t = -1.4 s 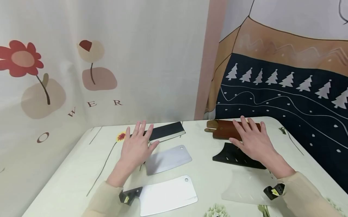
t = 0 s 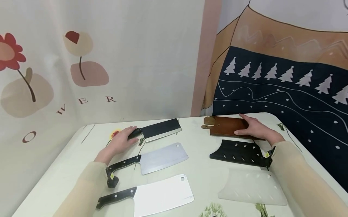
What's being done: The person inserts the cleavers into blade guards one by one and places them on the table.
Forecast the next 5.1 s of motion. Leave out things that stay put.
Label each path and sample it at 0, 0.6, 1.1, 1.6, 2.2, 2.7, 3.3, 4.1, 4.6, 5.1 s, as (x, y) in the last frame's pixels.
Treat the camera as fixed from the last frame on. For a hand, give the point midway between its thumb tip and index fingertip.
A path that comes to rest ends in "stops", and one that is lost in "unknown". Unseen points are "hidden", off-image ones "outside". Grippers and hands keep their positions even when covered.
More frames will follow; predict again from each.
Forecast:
black-bladed cleaver: (156, 130) (156, 130) (156, 130) (156, 130) (157, 130) (164, 130) (169, 131) (172, 132) (174, 130) (175, 128)
brown leather sheath: (228, 126) (228, 126) (229, 127) (229, 127) (225, 127) (220, 128) (218, 128) (212, 129) (204, 129) (200, 129)
left hand: (132, 133) (131, 131) (132, 132) (133, 133) (132, 133) (139, 131) (142, 132) (147, 131) (153, 128) (160, 127)
right hand: (233, 123) (234, 127) (232, 128) (232, 128) (229, 128) (224, 128) (221, 129) (216, 129) (208, 128) (203, 129)

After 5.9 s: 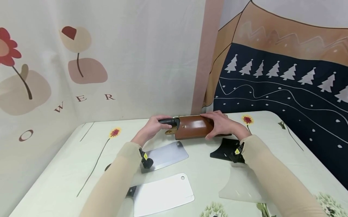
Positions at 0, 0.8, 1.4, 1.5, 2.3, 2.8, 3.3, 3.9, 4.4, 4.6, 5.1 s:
black plastic blade guard: (232, 150) (232, 150) (232, 150) (232, 150) (232, 150) (232, 150) (239, 153) (238, 153) (239, 152) (238, 151) (233, 152)
left hand: (167, 123) (159, 122) (157, 120) (155, 121) (127, 142) (116, 156) (120, 161) (123, 163) (120, 161) (120, 161) (122, 159)
right hand: (199, 126) (195, 126) (196, 126) (196, 126) (226, 139) (236, 149) (236, 152) (236, 152) (236, 152) (237, 151) (231, 151)

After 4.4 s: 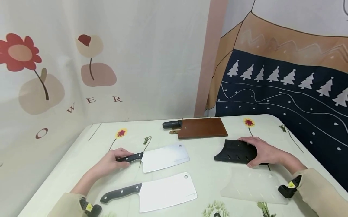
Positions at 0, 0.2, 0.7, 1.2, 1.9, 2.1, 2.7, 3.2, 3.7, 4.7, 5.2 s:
silver cleaver with black handle: (155, 159) (156, 156) (159, 155) (166, 147) (172, 146) (172, 146) (172, 147) (173, 150) (176, 155) (178, 161) (184, 160)
black plastic blade guard: (240, 151) (239, 151) (235, 151) (229, 152) (226, 155) (225, 153) (226, 154) (227, 154) (229, 152) (225, 159) (226, 157)
left hand: (126, 160) (126, 159) (128, 157) (136, 151) (141, 149) (142, 150) (143, 151) (142, 153) (144, 157) (148, 158) (153, 156)
right hand: (238, 153) (238, 152) (233, 151) (227, 152) (224, 154) (224, 153) (224, 153) (225, 153) (228, 152) (224, 157) (225, 155)

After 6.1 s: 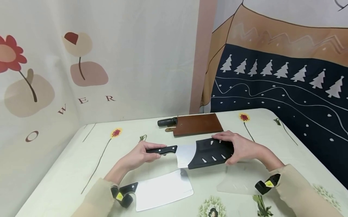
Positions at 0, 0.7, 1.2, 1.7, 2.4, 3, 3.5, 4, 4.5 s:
silver cleaver with black handle: (188, 154) (188, 148) (187, 143) (185, 144) (184, 148) stops
black plastic blade guard: (213, 152) (208, 150) (206, 146) (205, 147) (205, 148) (208, 147) stops
left hand: (158, 153) (167, 150) (167, 145) (157, 147) (155, 145) (143, 147) (125, 169) (112, 187) (109, 192)
right hand: (215, 150) (209, 148) (208, 144) (206, 146) (206, 146) (222, 145) (235, 158) (243, 176) (247, 182)

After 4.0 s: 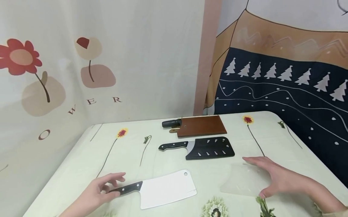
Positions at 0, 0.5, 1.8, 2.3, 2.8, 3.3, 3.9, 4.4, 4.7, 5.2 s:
silver cleaver with black handle: (156, 189) (156, 189) (157, 191) (163, 180) (171, 159) (172, 159) (173, 160) (172, 162) (176, 171) (176, 179)
translucent white blade guard: (252, 180) (252, 180) (252, 179) (245, 174) (231, 169) (230, 167) (231, 165) (231, 167) (233, 165) (232, 173)
left hand: (118, 185) (115, 189) (119, 189) (125, 179) (135, 163) (136, 163) (136, 167) (135, 167) (138, 173) (138, 176)
right hand: (246, 177) (250, 183) (251, 179) (246, 173) (232, 170) (229, 169) (231, 167) (231, 168) (234, 167) (232, 173)

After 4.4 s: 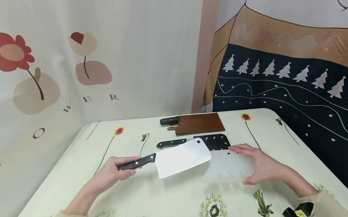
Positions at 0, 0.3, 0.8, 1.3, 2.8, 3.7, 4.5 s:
silver cleaver with black handle: (170, 160) (174, 169) (174, 177) (181, 177) (200, 174) (201, 173) (203, 172)
translucent white blade guard: (232, 166) (233, 164) (231, 173) (226, 177) (218, 174) stops
left hand: (133, 166) (136, 172) (136, 175) (143, 172) (167, 173) (167, 172) (156, 173)
right hand: (230, 166) (232, 164) (230, 171) (226, 173) (219, 171) stops

